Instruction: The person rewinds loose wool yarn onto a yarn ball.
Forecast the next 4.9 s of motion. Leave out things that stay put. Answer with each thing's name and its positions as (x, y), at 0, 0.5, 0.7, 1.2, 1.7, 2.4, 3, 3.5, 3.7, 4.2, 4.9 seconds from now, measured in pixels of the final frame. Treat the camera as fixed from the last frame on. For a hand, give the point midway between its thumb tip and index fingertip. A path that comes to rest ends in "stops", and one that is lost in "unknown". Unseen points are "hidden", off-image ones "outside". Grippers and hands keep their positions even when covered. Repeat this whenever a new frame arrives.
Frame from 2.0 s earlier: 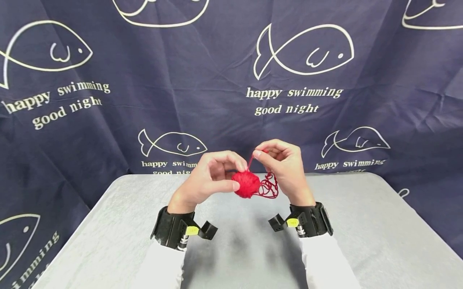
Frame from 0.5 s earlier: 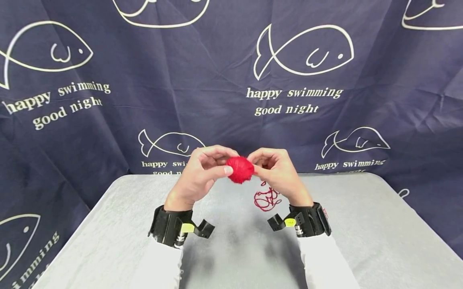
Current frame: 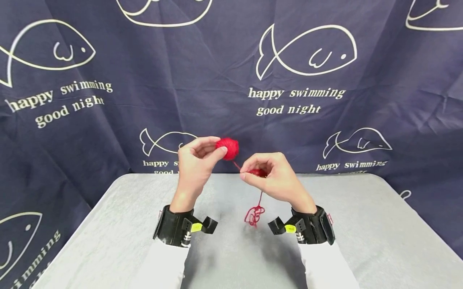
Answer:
red yarn ball: (228, 149) (246, 186) (249, 187) (229, 145) (235, 165) (243, 163) (232, 160) (250, 186) (247, 172) (225, 145) (228, 162)
left hand: (221, 145) (243, 180) (244, 181) (218, 141) (230, 160) (235, 158) (228, 155) (246, 178) (239, 164) (213, 139) (229, 160)
right hand: (240, 176) (256, 157) (253, 158) (240, 174) (250, 166) (246, 166) (245, 169) (253, 159) (249, 162) (238, 173) (253, 159)

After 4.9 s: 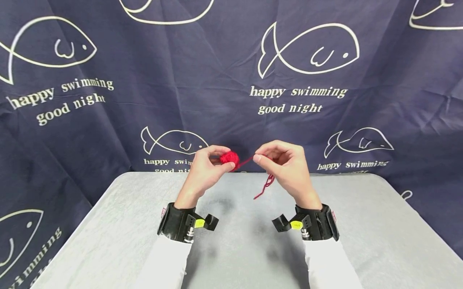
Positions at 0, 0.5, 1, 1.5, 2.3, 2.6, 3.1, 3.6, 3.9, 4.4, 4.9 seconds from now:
red yarn ball: (229, 161) (247, 180) (228, 144) (237, 163) (228, 141) (218, 138) (227, 161) (241, 189) (235, 162) (226, 145) (244, 177)
left hand: (230, 159) (244, 177) (221, 142) (236, 161) (218, 140) (212, 136) (225, 159) (239, 184) (226, 159) (220, 142) (242, 175)
right hand: (254, 157) (263, 147) (239, 174) (252, 162) (243, 167) (238, 175) (250, 161) (261, 151) (247, 167) (240, 178) (255, 158)

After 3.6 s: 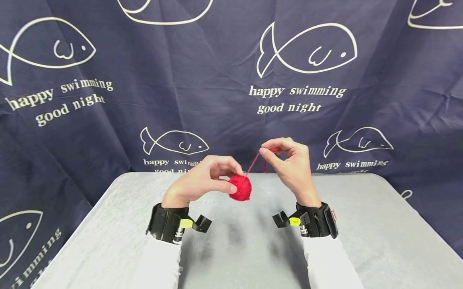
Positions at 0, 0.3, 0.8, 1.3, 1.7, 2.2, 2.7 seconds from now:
red yarn ball: (239, 188) (233, 161) (225, 144) (243, 177) (245, 171) (239, 151) (246, 166)
left hand: (238, 183) (224, 158) (219, 142) (241, 174) (240, 169) (234, 151) (240, 166)
right hand: (259, 150) (245, 166) (239, 178) (254, 157) (249, 161) (241, 162) (243, 171)

